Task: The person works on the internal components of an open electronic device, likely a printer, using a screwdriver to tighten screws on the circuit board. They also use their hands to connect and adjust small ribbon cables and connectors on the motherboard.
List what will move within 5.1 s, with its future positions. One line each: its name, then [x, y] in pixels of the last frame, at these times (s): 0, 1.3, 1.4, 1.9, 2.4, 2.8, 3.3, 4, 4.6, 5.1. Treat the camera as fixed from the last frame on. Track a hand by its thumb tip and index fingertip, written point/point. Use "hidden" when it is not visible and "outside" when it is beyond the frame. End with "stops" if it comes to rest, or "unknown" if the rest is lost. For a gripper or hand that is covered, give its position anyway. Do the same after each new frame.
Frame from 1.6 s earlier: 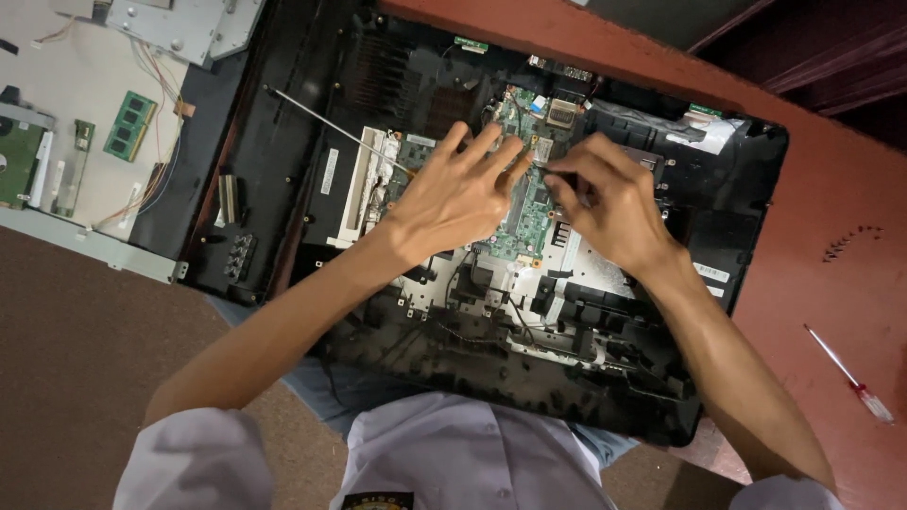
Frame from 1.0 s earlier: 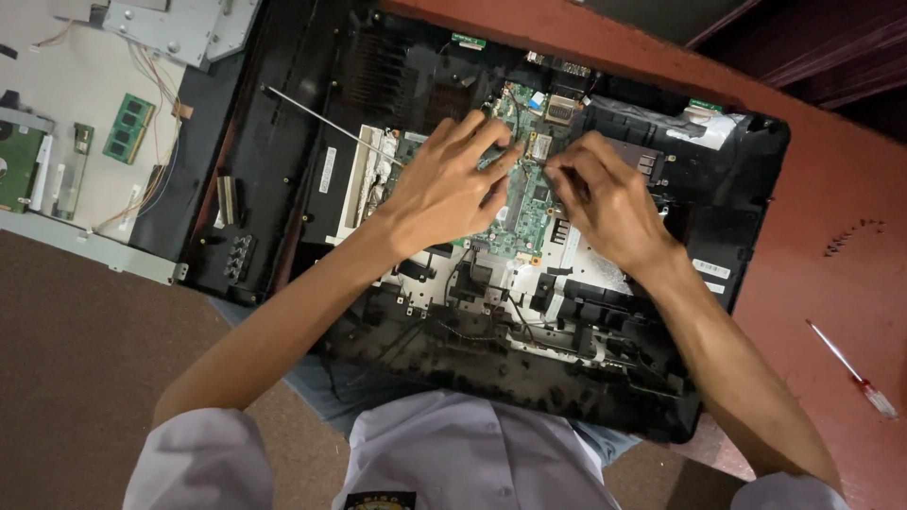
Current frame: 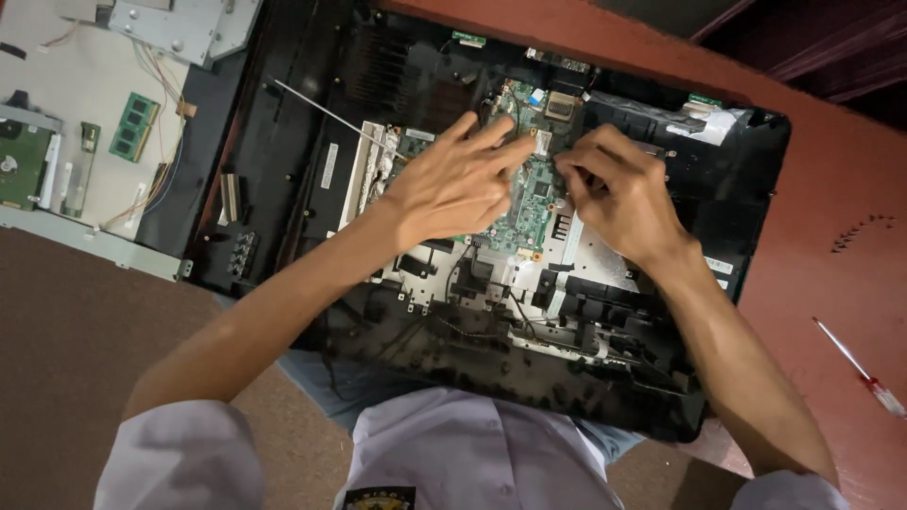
left hand: [497, 192]/[476, 194] [536, 132]/[556, 36] [536, 135]/[556, 36] [539, 143]/[557, 40] [535, 142]/[557, 38] stops
right hand: [562, 164]/[556, 166] [590, 171]/[550, 156] [589, 167]/[550, 157] [591, 176]/[551, 157] [586, 168]/[550, 157] [577, 164]/[552, 157] [581, 163]/[558, 161] [594, 167]/[552, 161] stops

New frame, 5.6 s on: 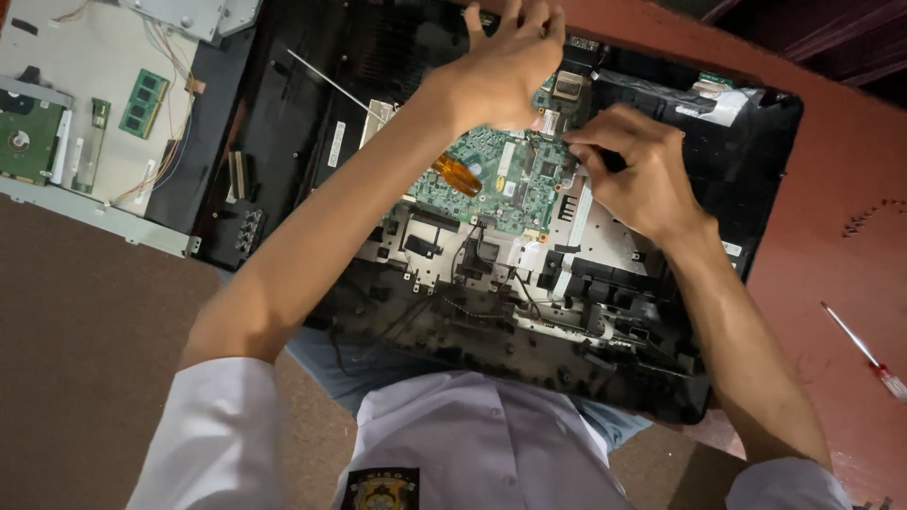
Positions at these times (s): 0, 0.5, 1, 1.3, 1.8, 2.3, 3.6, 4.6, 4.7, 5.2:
left hand: [535, 121]/[557, 6] [534, 120]/[562, 9] [531, 119]/[563, 8] [530, 116]/[564, 7] [539, 119]/[564, 9] [539, 122]/[563, 8] [539, 128]/[563, 12] [538, 127]/[550, 36] [542, 129]/[552, 33] [524, 113]/[552, 27]
right hand: [577, 147]/[562, 138] [592, 146]/[565, 144] [600, 146]/[564, 138] [581, 141]/[566, 140] [580, 146]/[580, 136] [580, 146]/[583, 133] [583, 146]/[568, 143] stops

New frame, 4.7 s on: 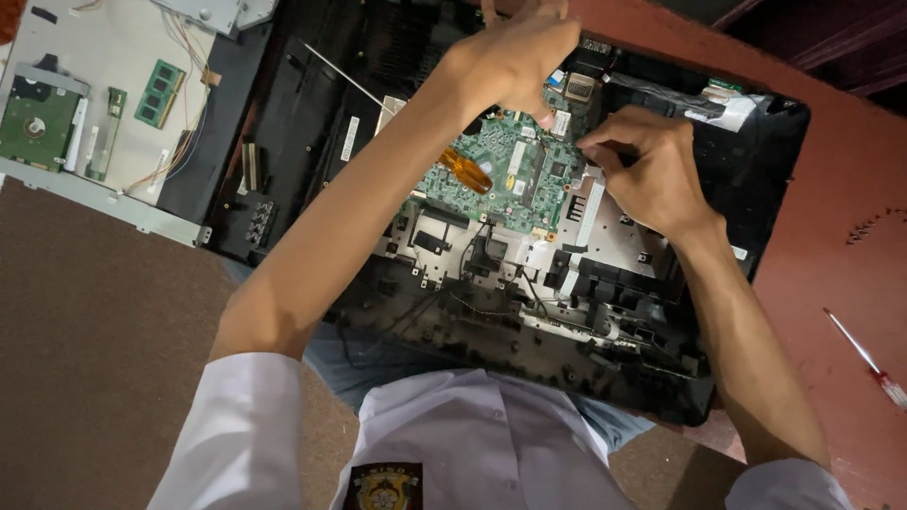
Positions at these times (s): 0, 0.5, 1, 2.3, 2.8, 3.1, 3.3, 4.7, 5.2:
left hand: [551, 131]/[564, 37] [534, 115]/[564, 31] [528, 119]/[580, 5] [544, 128]/[615, 31] [545, 120]/[610, 30] [540, 126]/[613, 30] [539, 127]/[607, 28] [544, 126]/[616, 30] [546, 127]/[616, 35]
right hand: [591, 148]/[576, 144] [592, 147]/[578, 143] [600, 138]/[588, 132] [577, 161]/[568, 157] [587, 148]/[572, 145] [578, 156]/[579, 141] stops

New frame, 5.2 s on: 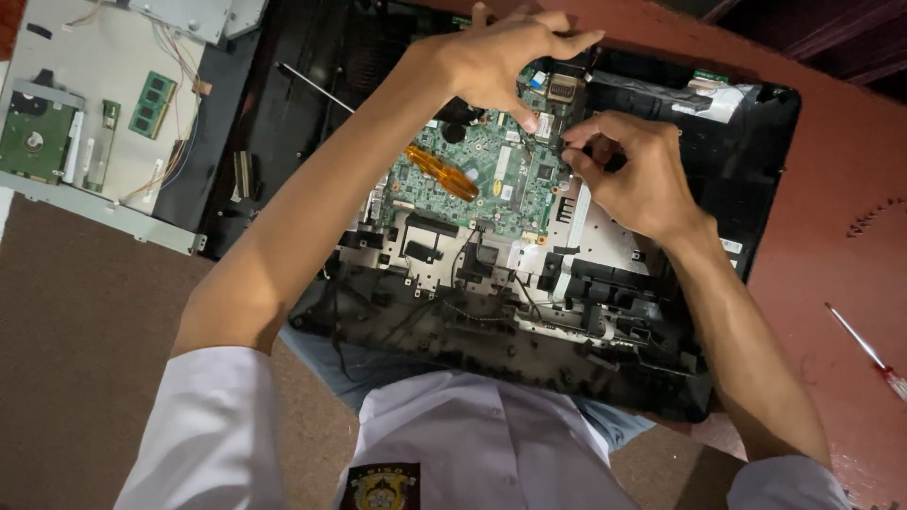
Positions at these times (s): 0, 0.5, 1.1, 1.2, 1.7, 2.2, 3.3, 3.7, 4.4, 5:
left hand: [533, 125]/[598, 28] [535, 126]/[598, 26] [526, 122]/[594, 25] [529, 122]/[593, 26] [537, 127]/[598, 25] [537, 125]/[598, 22] [532, 127]/[596, 23] [528, 129]/[597, 21] [458, 160]/[465, 146] [499, 235]/[515, 159]
right hand: [566, 152]/[567, 139] [567, 152]/[567, 139] [566, 154]/[565, 141] [564, 154]/[567, 141] [566, 153]/[565, 142] [566, 152]/[566, 139] [566, 152]/[566, 141] [567, 154]/[565, 141] [587, 129]/[565, 121] [587, 157]/[590, 134]

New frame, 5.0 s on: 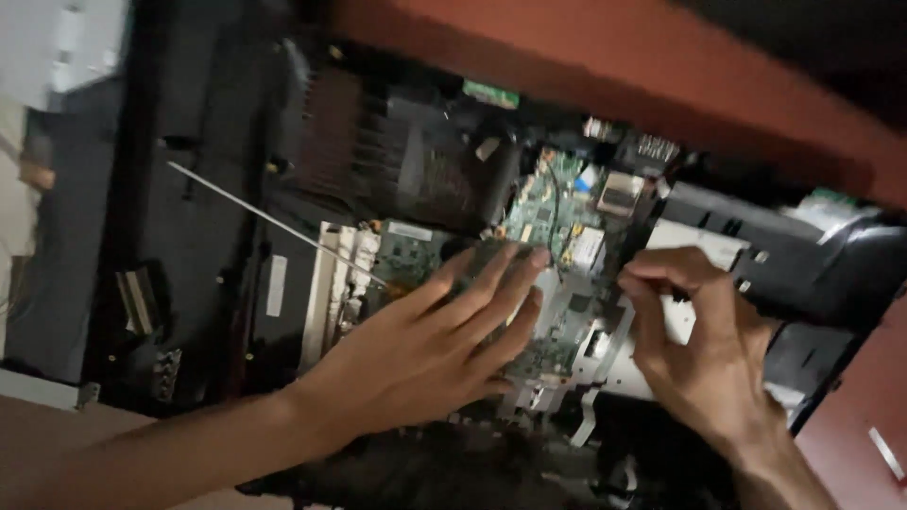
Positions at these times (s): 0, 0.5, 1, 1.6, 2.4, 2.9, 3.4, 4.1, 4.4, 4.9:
thin black antenna wire: [622, 275] [617, 266] [615, 267] [617, 266] [598, 260] [592, 286] hidden hidden hidden [591, 308]
thin dark antenna wire with gold connector: [556, 213] [556, 213] [556, 213] [556, 213] [556, 213] [556, 213] [548, 211] [539, 201] [525, 206] [565, 199]
left hand: [514, 395]/[544, 298] [517, 415]/[552, 287] [519, 416]/[558, 283] [520, 419]/[555, 285] [529, 447]/[562, 274] [547, 382]/[546, 324] [485, 436]/[476, 419] [466, 471]/[456, 432] outside/[483, 489] [536, 364]/[533, 310]
right hand: [636, 278]/[650, 264] [635, 267]/[653, 255] [631, 270]/[648, 253] [631, 267]/[650, 254] [607, 275]/[617, 260] [601, 321]/[597, 317] [549, 301]/[546, 278] [570, 267]/[565, 289] [612, 244]/[589, 283] [603, 223]/[570, 247]

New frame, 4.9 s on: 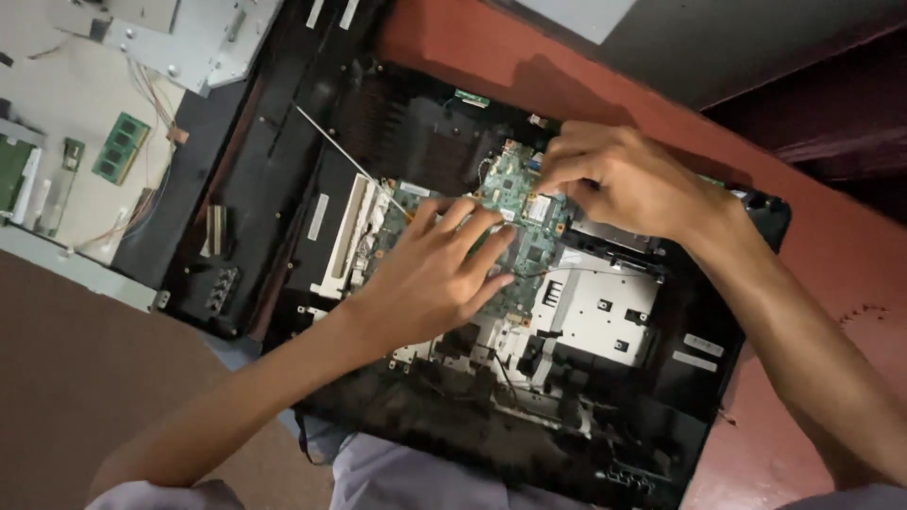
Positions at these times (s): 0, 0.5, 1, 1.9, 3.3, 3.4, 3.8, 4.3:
left hand: [512, 278]/[509, 232] [518, 259]/[517, 194] [526, 263]/[523, 188] [536, 286]/[537, 179] [542, 289]/[541, 179] [541, 289]/[540, 180] [540, 291]/[540, 182] [551, 285]/[521, 198]
right hand: [558, 183]/[536, 197] [587, 173]/[552, 187] [578, 160]/[552, 179] [584, 161]/[551, 172] [582, 170]/[555, 177] [582, 167]/[556, 175] [578, 164]/[556, 172] [556, 172]/[541, 164]

